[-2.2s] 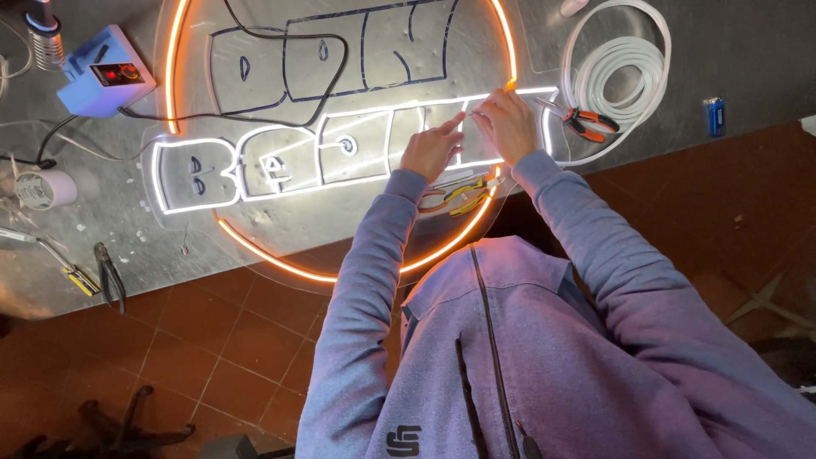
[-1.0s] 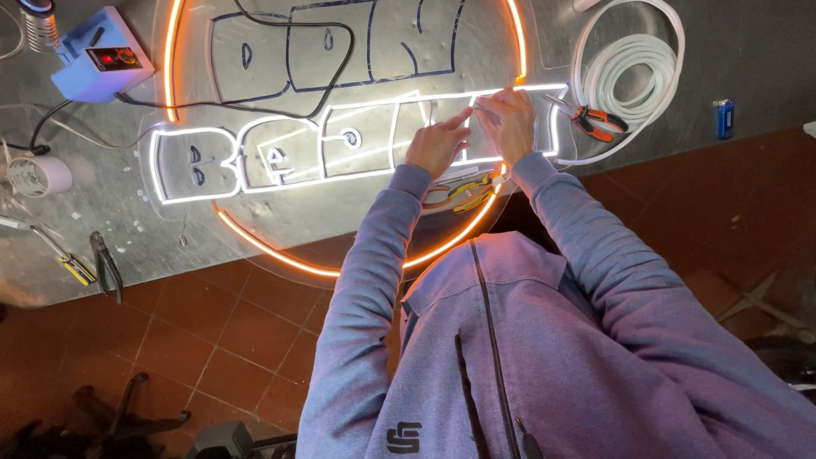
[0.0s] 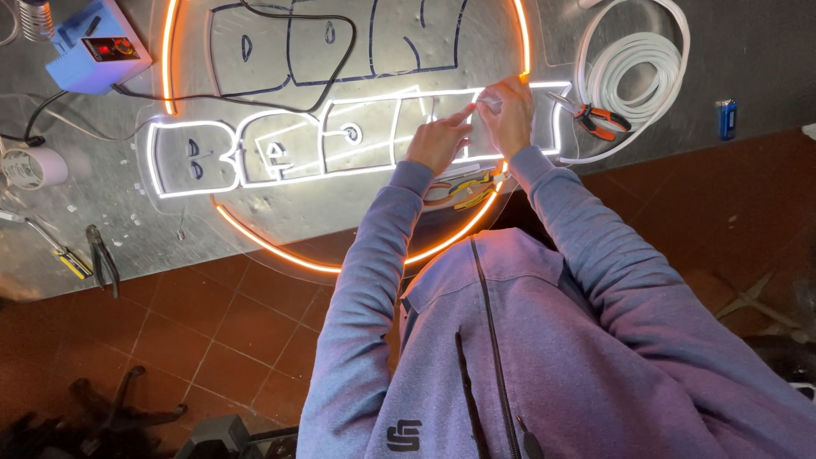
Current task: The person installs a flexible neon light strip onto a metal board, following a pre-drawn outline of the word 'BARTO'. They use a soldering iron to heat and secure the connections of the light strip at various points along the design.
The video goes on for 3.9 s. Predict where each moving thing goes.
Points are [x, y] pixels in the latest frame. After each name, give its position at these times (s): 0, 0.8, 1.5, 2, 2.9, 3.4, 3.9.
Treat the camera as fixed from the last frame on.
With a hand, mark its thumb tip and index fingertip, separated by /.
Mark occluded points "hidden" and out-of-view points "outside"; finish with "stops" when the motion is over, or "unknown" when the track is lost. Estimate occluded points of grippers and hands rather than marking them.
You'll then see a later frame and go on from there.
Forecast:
left hand: [463, 141]/[458, 140] [462, 142]/[459, 140] [461, 141]/[459, 139] [465, 139]/[462, 136] [461, 116]/[460, 119] [461, 108]/[462, 109] [465, 106]/[467, 106]
right hand: [482, 108]/[482, 101] [481, 109]/[481, 102] [483, 107]/[483, 103] [490, 98]/[491, 93] [479, 69]/[482, 70] [475, 65]/[477, 70] [477, 66]/[475, 68]

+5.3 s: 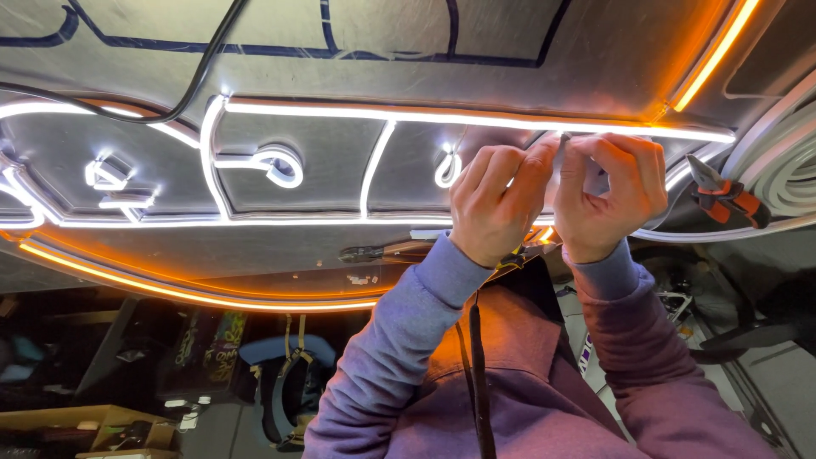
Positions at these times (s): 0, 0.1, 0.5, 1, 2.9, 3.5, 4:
soldering iron: hidden hidden hidden hidden hidden [811, 156] [686, 188]
left hand: [542, 143]/[550, 141] [544, 143]/[552, 141] [556, 144]/[578, 138] [563, 143]/[576, 136] [545, 180]/[557, 176] [536, 151]/[550, 146] [513, 141]/[526, 130]
right hand: [570, 135]/[574, 142] [572, 136]/[576, 142] [572, 130]/[583, 147] [577, 130]/[603, 177] unknown

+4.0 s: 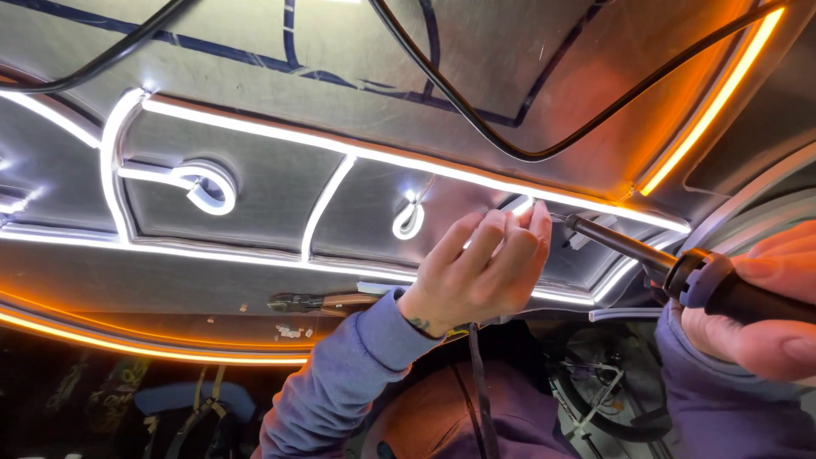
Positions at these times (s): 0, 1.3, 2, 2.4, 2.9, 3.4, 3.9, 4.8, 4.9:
soldering iron: [701, 280] [644, 279] [635, 280] [636, 279] [636, 278] [635, 279] [635, 279] [638, 276] [643, 279]
right hand: [798, 356]/[754, 274] [675, 304]/[691, 278] [661, 319]/[681, 280] [662, 303]/[683, 276] [656, 291]/[679, 272] [664, 303]/[682, 279] [668, 307]/[682, 280] [669, 289]/[688, 272] [666, 292]/[693, 272]

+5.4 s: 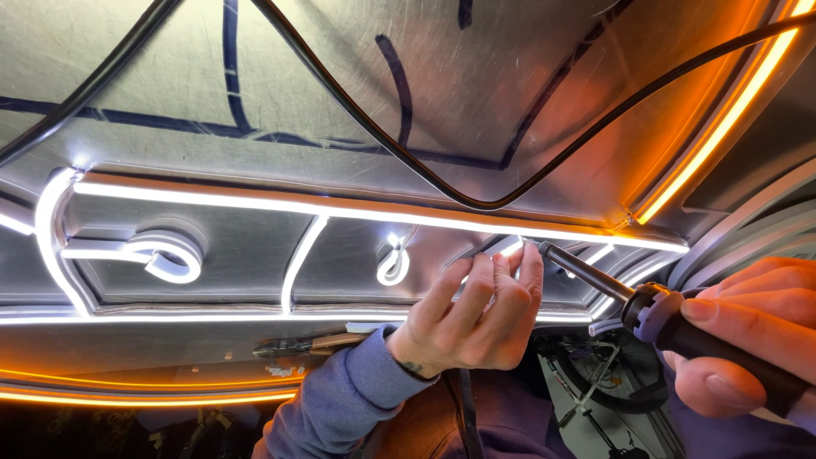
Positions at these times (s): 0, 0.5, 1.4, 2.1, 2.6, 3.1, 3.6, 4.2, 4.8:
soldering iron: [655, 315] [651, 313] [644, 315] [649, 312] [654, 317] [655, 317] [658, 315] [659, 314] [672, 315]
right hand: [690, 338]/[706, 314] [687, 354]/[703, 317] [677, 350]/[691, 322] [676, 341]/[701, 314] [682, 352]/[706, 317] [696, 369]/[705, 324] [690, 362]/[708, 316] [686, 339]/[706, 313] [741, 377]/[720, 312]

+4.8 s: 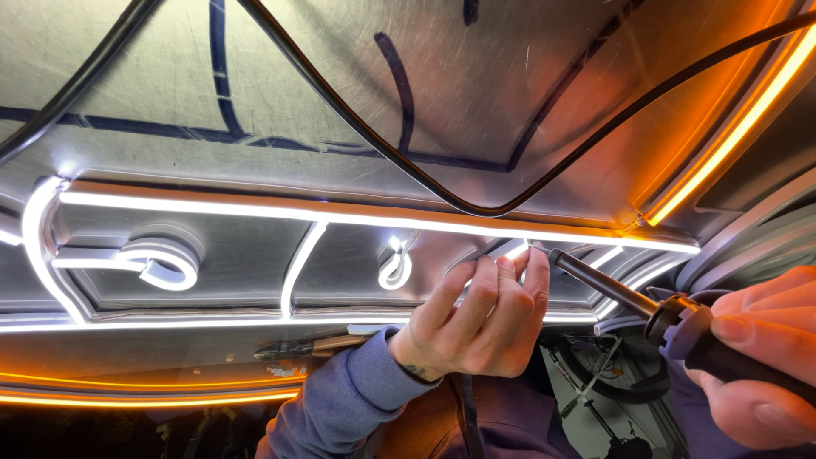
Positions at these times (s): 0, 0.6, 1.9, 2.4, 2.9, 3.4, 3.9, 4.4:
soldering iron: [682, 329] outside hidden hidden hidden hidden hidden hidden
left hand: [517, 243]/[538, 241] [521, 263]/[549, 264] [569, 267]/[572, 275] [571, 242]/[576, 252] [587, 261]/[596, 261] [601, 304]/[613, 307] [603, 315]/[620, 315] [596, 296]/[606, 297]
right hand: [752, 397]/[732, 328] outside unknown

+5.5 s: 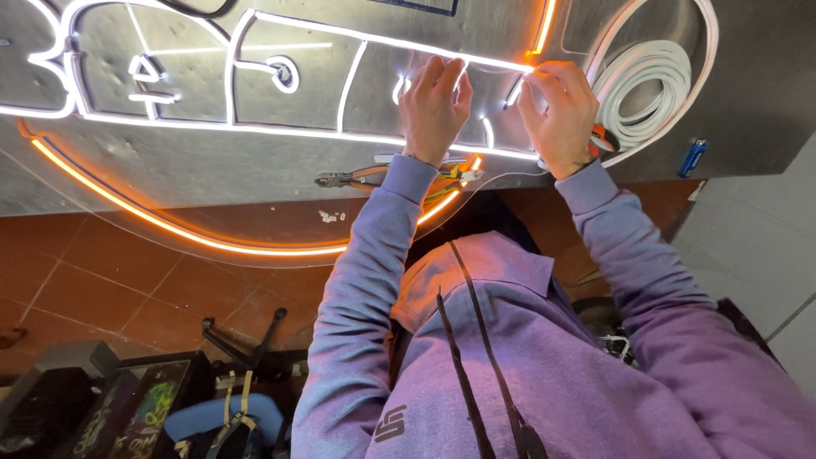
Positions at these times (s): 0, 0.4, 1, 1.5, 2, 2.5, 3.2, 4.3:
left hand: [460, 74]/[461, 66] [462, 75]/[462, 68] [466, 71]/[462, 69] [466, 69]/[461, 67] [468, 64]/[458, 67] [472, 62]/[458, 69] [470, 62]/[457, 69] [464, 64]/[452, 65]
right hand: [521, 87]/[526, 81] [533, 82]/[532, 75] [522, 83]/[532, 76] [512, 70]/[536, 80] [510, 68]/[533, 82] [530, 83]/[533, 80] [509, 66]/[525, 84] [507, 68]/[504, 59]

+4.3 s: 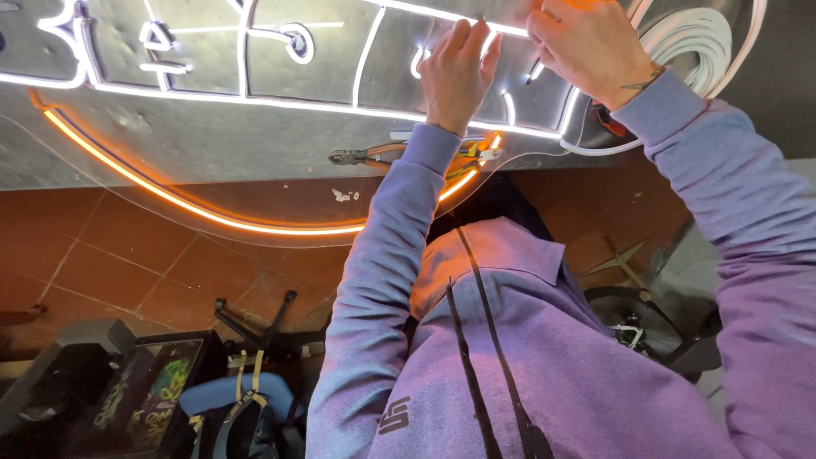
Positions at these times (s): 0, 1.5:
left hand: [495, 34]/[482, 35] [485, 92]/[495, 64]
right hand: [542, 38]/[541, 28] [552, 47]/[518, 46]

